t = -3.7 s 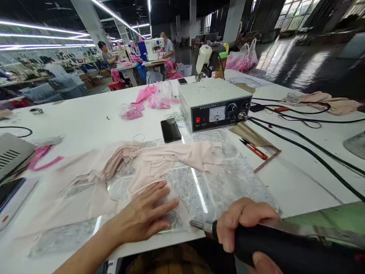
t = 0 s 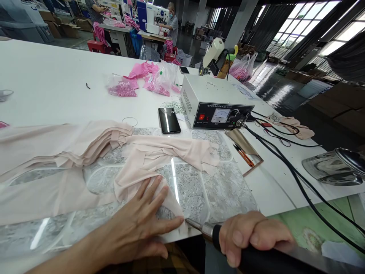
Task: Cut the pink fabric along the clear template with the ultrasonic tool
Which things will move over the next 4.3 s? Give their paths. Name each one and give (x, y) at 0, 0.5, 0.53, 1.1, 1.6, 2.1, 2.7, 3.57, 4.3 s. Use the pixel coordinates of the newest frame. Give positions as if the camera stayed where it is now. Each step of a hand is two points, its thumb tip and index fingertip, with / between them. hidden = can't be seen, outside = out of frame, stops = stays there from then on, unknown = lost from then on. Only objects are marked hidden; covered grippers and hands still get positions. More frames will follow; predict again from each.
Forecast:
black handheld ultrasonic cutter: (277, 259) (281, 264) (282, 264) (287, 269) outside (296, 269) (297, 269) (282, 242) (262, 208)
left hand: (160, 249)/(185, 220) (166, 256)/(183, 221) (166, 256)/(183, 221) (163, 247)/(181, 216) (182, 209)/(174, 202) (170, 208)/(171, 202) (168, 207)/(169, 203) (174, 207)/(171, 204) (175, 212)/(171, 205)

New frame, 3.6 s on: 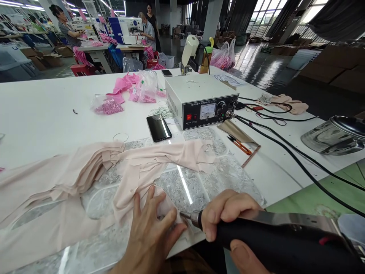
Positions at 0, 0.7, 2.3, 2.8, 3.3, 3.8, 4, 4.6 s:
black handheld ultrasonic cutter: (277, 239) (247, 209) (266, 227) (284, 234) (282, 233) (273, 233) (260, 220) (239, 208)
left hand: (177, 216)/(174, 214) (180, 220)/(175, 214) (175, 220)/(172, 212) (176, 221)/(172, 217) (167, 225)/(175, 211) (169, 234)/(176, 215) (172, 236)/(177, 215) (176, 237)/(177, 215)
right hand: (234, 241)/(223, 225) (218, 215)/(212, 204) (234, 230)/(225, 216) (242, 230)/(230, 217) (247, 214)/(234, 214) (245, 236)/(231, 222) (226, 217)/(220, 205) (203, 202)/(201, 196)

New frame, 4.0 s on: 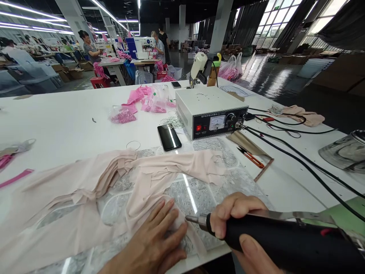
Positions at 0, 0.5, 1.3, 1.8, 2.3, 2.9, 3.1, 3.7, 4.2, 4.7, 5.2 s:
black handheld ultrasonic cutter: (282, 240) (258, 226) (245, 212) (241, 207) (282, 228) outside outside outside outside outside outside
pale pink fabric piece: (156, 217) (156, 217) (156, 217) (156, 217) (156, 217) (159, 221) (156, 209) (153, 206) (150, 207) (147, 211) (147, 211)
left hand: (183, 249)/(188, 227) (187, 251)/(189, 227) (185, 250)/(187, 225) (185, 252)/(187, 226) (180, 248)/(184, 227) (173, 203)/(171, 206) (171, 190)/(168, 191) (171, 229)/(182, 218) (172, 232)/(186, 233) (171, 239)/(184, 242) (171, 240)/(183, 244)
right hand: (245, 234)/(238, 221) (220, 216)/(217, 210) (206, 204)/(207, 200) (203, 201)/(204, 195) (247, 214)/(240, 205) outside/(281, 254) (304, 271)/(288, 252) outside/(268, 252) outside/(274, 271) outside/(263, 263) outside/(262, 265)

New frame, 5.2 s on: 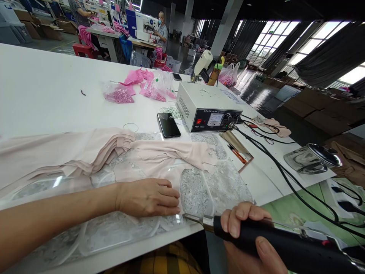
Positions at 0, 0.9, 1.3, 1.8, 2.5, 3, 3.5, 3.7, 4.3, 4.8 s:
black handheld ultrasonic cutter: (285, 245) (291, 250) (288, 247) (287, 246) (284, 245) (286, 247) (287, 248) (284, 247) (285, 247) (297, 256)
right hand: (262, 235)/(253, 219) (263, 237)/(253, 222) (263, 239)/(254, 221) (265, 241)/(257, 224) (262, 239)/(253, 221) (261, 241)/(253, 224) (266, 244)/(256, 226) (261, 242)/(252, 224) (257, 242)/(248, 226) (261, 242)/(253, 229)

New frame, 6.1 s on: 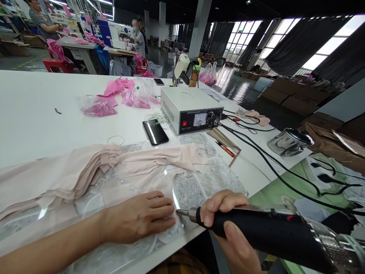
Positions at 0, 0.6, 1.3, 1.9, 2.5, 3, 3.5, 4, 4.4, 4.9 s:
black handheld ultrasonic cutter: (265, 231) (254, 220) (281, 245) (270, 236) (252, 224) (268, 229) (275, 240) (265, 236) (257, 228) (253, 220)
pale pink fabric piece: (140, 209) (140, 210) (145, 219) (141, 217) (139, 221) (142, 222) (144, 221) (142, 224) stops
left hand: (166, 224)/(177, 226) (167, 225)/(177, 226) (168, 232)/(181, 225) (166, 219)/(175, 215) (166, 222)/(174, 219) (167, 225)/(178, 221) (167, 210)/(180, 207) (167, 213)/(176, 210) stops
right hand: (227, 220)/(223, 213) (216, 209)/(215, 203) (239, 237)/(233, 223) (238, 230)/(232, 218) (222, 211)/(220, 204) (227, 216)/(225, 210) (237, 232)/(231, 220) (238, 233)/(231, 219) (237, 220)/(233, 212) (224, 209)/(222, 202)

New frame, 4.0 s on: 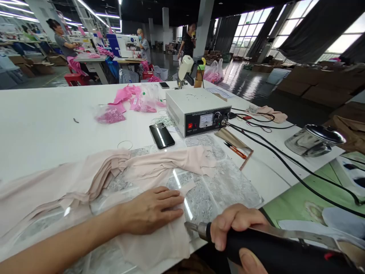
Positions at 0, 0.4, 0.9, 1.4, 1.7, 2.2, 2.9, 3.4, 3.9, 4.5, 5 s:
black handheld ultrasonic cutter: (279, 253) (269, 243) (265, 233) (287, 245) (285, 248) (284, 256) (292, 264) (285, 261) (288, 240) (289, 222) (282, 210)
left hand: (174, 218)/(183, 215) (173, 218)/(183, 216) (173, 219)/(182, 214) (172, 219)/(185, 216) (181, 207)/(195, 199) (182, 215)/(183, 203) (183, 201)/(179, 205) (186, 208)/(180, 206) (186, 217)/(184, 205) stops
right hand: (247, 246)/(239, 230) (246, 232)/(241, 222) (232, 219)/(229, 210) (244, 233)/(239, 220) (242, 236)/(237, 223) (246, 254)/(240, 229) (247, 269)/(243, 236) (251, 269)/(244, 241) (263, 235)/(255, 219) (249, 205)/(245, 193) (242, 198)/(240, 188)

